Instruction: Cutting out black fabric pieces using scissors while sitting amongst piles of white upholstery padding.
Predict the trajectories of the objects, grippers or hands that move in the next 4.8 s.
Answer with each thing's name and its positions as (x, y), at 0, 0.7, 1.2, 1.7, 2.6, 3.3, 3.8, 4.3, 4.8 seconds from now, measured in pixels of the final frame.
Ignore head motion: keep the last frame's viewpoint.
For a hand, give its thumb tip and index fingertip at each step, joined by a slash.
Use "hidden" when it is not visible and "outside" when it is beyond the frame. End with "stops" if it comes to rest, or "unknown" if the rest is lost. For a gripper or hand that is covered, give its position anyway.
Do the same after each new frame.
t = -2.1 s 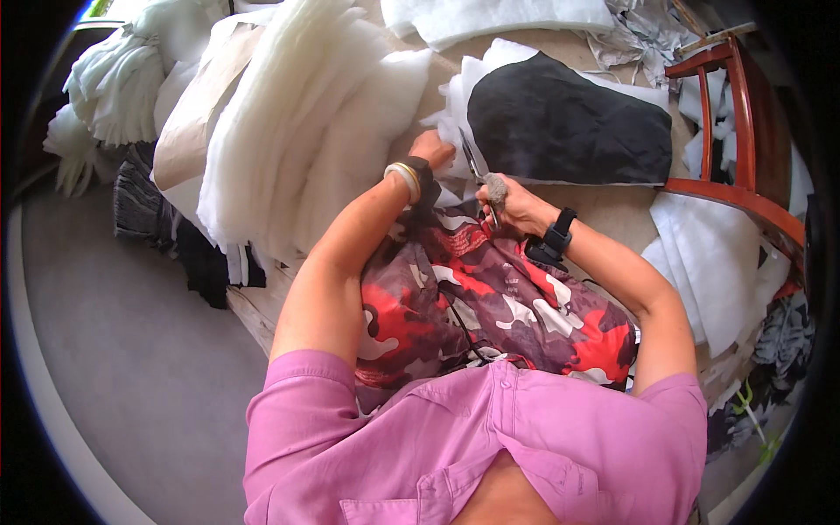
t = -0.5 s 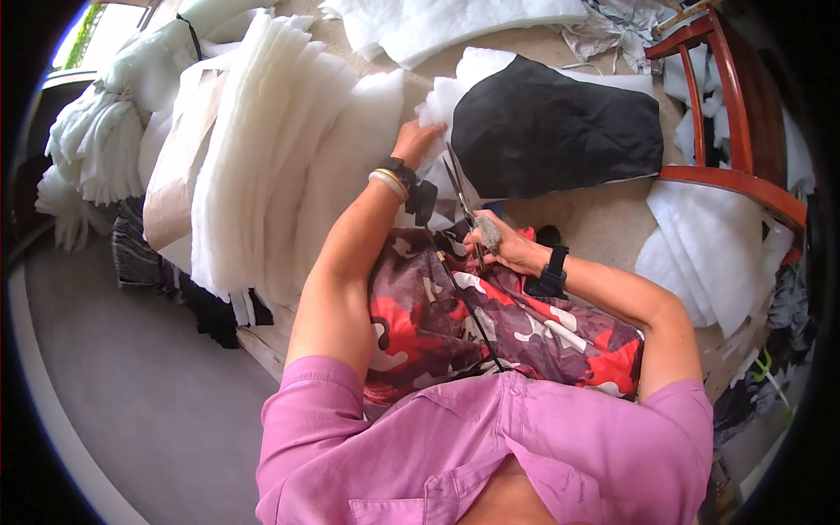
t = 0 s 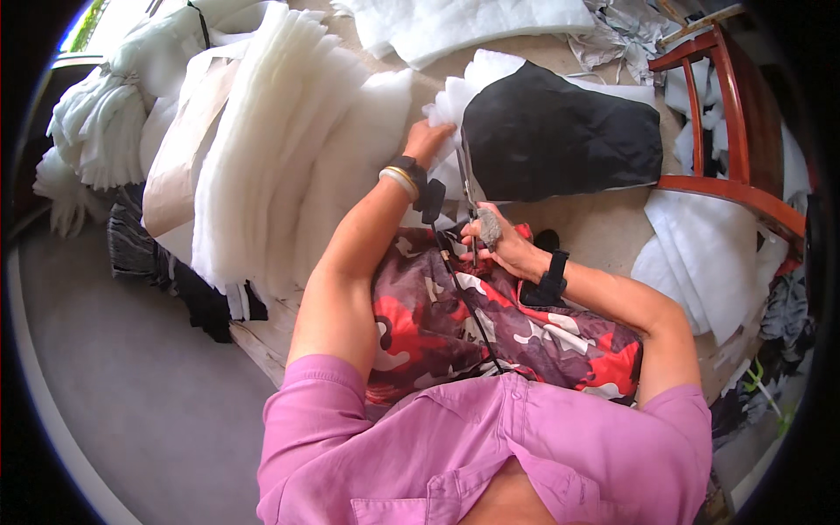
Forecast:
metal scissors with cloth-wrapped handle: (471, 203) (468, 181) (464, 166) (466, 155) (462, 181) (476, 157) (473, 166) (475, 161) (500, 165)
white padding sheet: (478, 81) (482, 79) (487, 74) (489, 75) (487, 81) (496, 78) (494, 82) (495, 79) (492, 86)
left hand: (453, 126)/(453, 128) (455, 124)/(454, 130) (457, 123)/(456, 126) (456, 124)/(454, 125) (464, 109)/(458, 114) (466, 114)/(463, 115) (463, 114)/(462, 113) (462, 112)/(463, 111) (461, 126)/(460, 123)
right hand: (472, 221)/(468, 208) (453, 196)/(463, 185) (459, 182)/(458, 192) (458, 169)/(455, 173) (456, 196)/(461, 188) (471, 170)/(471, 181) (466, 175)/(466, 180) (472, 176)/(470, 184) (490, 173)/(498, 182)

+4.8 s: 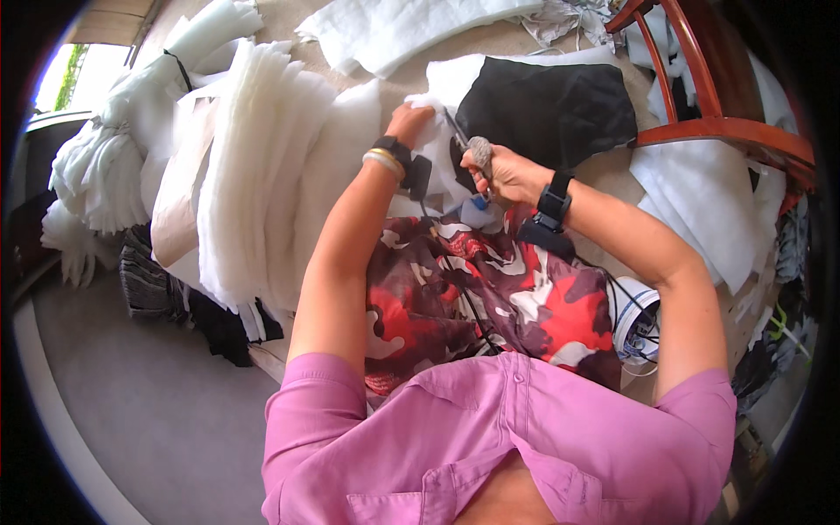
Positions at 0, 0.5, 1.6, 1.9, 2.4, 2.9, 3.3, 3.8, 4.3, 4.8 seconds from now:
metal scissors with cloth-wrapped handle: (469, 148) (464, 152) (458, 153) (463, 148) (454, 138) (454, 142) (458, 146) (457, 133) (458, 135) (446, 149)
left hand: (433, 122)/(431, 119) (432, 100)/(432, 98) (430, 105)/(444, 98) (432, 107)/(443, 101) (434, 112)/(440, 103) (437, 112)/(442, 101) (459, 91)/(453, 99) (441, 106)/(450, 99) (448, 92)/(440, 103) (436, 97)/(432, 96)
right hand: (461, 157)/(470, 164) (476, 160)/(475, 168) (461, 159)/(464, 170) (465, 153)/(468, 163) (448, 149)/(446, 157) (445, 147)/(449, 149) (449, 152)/(451, 158) (454, 140)/(453, 150) (457, 149)/(453, 158) (455, 155)/(453, 166)

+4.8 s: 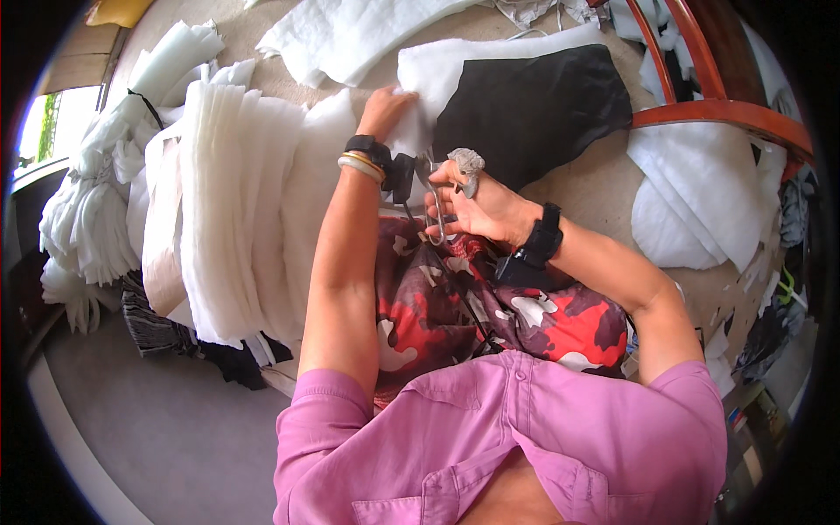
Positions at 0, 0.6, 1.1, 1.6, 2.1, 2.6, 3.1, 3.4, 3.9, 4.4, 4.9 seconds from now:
metal scissors with cloth-wrapped handle: (429, 165) (431, 168) (443, 167) (433, 157) (435, 152) (435, 155) (434, 146) (437, 151) (426, 152) (431, 172) (434, 175)
left hand: (414, 100)/(409, 99) (397, 113)/(414, 98) (394, 106)/(402, 98) (409, 116)/(412, 104) (418, 98)/(416, 105) (416, 94)/(414, 96) (420, 93)/(420, 94) (413, 97)/(412, 95) (413, 95)/(413, 97) (404, 96)/(402, 102) (397, 131)/(411, 98)
right hand: (440, 171)/(439, 183) (440, 177)/(439, 187) (441, 187)/(447, 193) (434, 171)/(437, 177) (432, 162)/(432, 172) (432, 164)/(435, 171) (438, 157)/(435, 166) (443, 156)/(438, 167) (433, 167)/(432, 176) (442, 182)/(443, 191) (445, 183)/(449, 195)

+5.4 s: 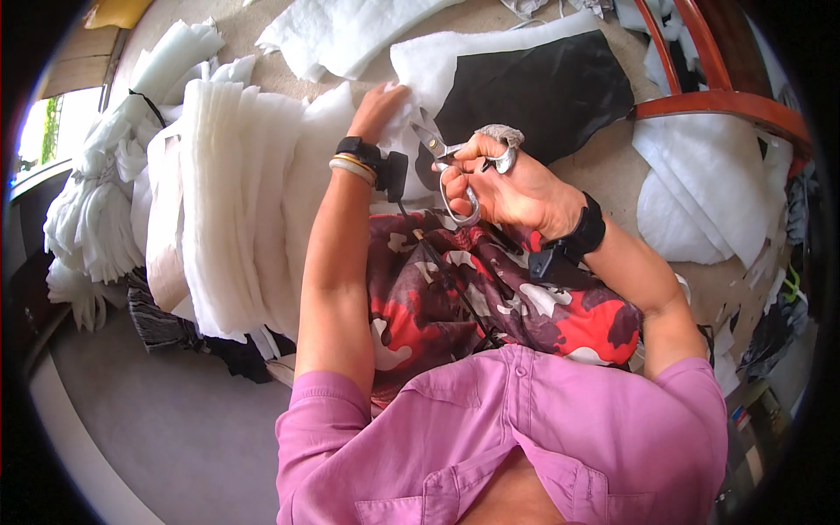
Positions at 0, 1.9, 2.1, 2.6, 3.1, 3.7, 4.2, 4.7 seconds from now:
metal scissors with cloth-wrapped handle: (442, 154) (444, 168) (443, 171) (447, 168) (445, 162) (443, 149) (446, 177) (451, 187)
left hand: (404, 90)/(405, 99) (405, 96)/(400, 102) (405, 96)/(401, 101) (399, 99)/(401, 105) (401, 97)/(400, 104) (416, 91)/(418, 99) (419, 96)/(414, 96) (412, 91)/(423, 80)
right hand: (460, 148)/(452, 166) (467, 180)/(466, 186) (470, 179)/(469, 189) (464, 173)/(465, 184) (465, 164)/(453, 176) (457, 144)/(448, 158) (467, 193)/(470, 200) (463, 209)/(469, 214)

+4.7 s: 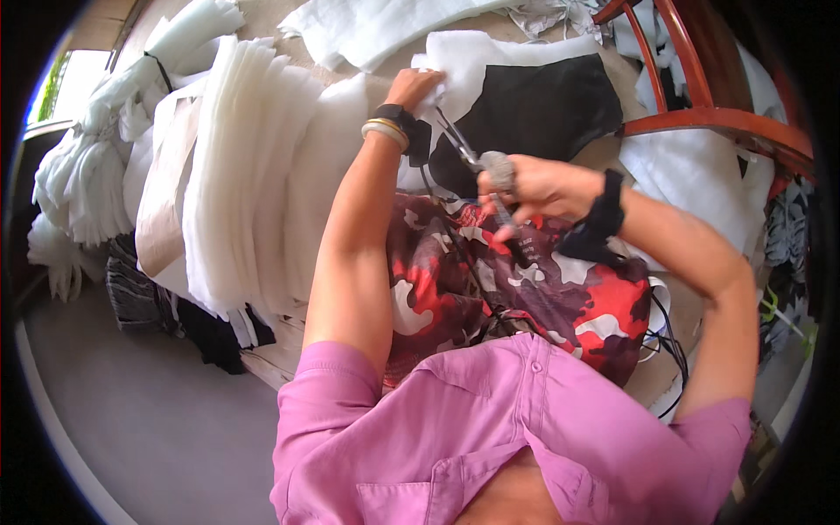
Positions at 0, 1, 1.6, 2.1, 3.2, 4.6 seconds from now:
metal scissors with cloth-wrapped handle: (474, 163) (452, 172) (434, 155) (451, 139) (460, 129) (476, 99)
white padding sheet: (466, 63) (467, 67) (463, 68) (467, 70) (474, 77) (470, 87)
small white padding offcut: hidden hidden hidden hidden (424, 103) (382, 88)
left hand: (430, 87)/(441, 78) (442, 84)/(435, 91) (417, 101)/(429, 90) (426, 100)/(435, 95) (436, 93)/(434, 100) (403, 81)/(402, 86)
right hand: (483, 183)/(488, 189) (451, 200)/(451, 178) (437, 179)/(430, 186) (440, 155)/(438, 158) (455, 148)/(453, 155) (469, 108)/(474, 111)

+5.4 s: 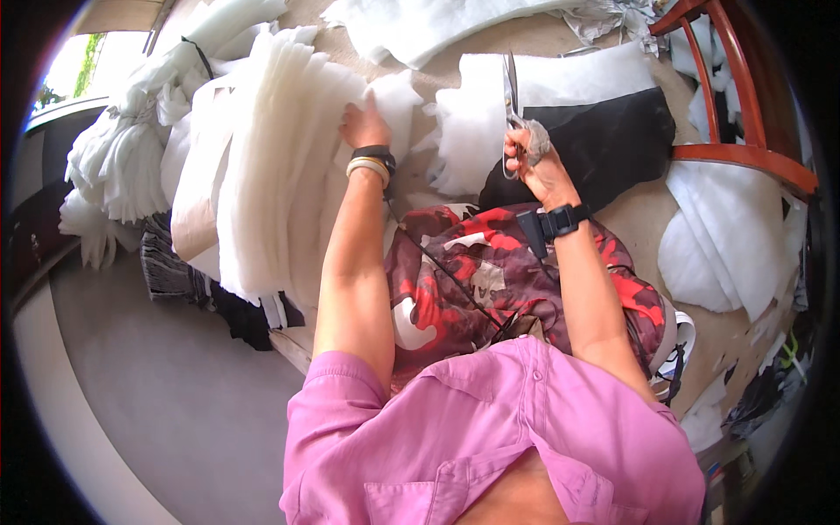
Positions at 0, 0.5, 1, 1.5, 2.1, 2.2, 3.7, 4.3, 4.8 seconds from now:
metal scissors with cloth-wrapped handle: (513, 118) (482, 184) (471, 198) (471, 191) (474, 188) (474, 185) (483, 167) (478, 178) (483, 182)
white padding scrap: hidden hidden hidden hidden hidden hidden (454, 150) (392, 123) (404, 212)
left hand: (374, 119)/(370, 100) (460, 134)/(448, 123) (464, 125)/(458, 120) (471, 135)/(467, 134) (461, 132)/(458, 136) (462, 131)/(459, 135) (461, 146)/(457, 148) (374, 132)/(376, 124) (390, 250)/(395, 230)
right hand: (512, 135)/(514, 136) (488, 209)/(485, 196) (476, 226)/(468, 212) (468, 210)/(468, 212) (468, 210)/(472, 198) (469, 209)/(473, 196) (477, 184)/(484, 172) (471, 199)/(477, 182) (487, 197)/(485, 187)

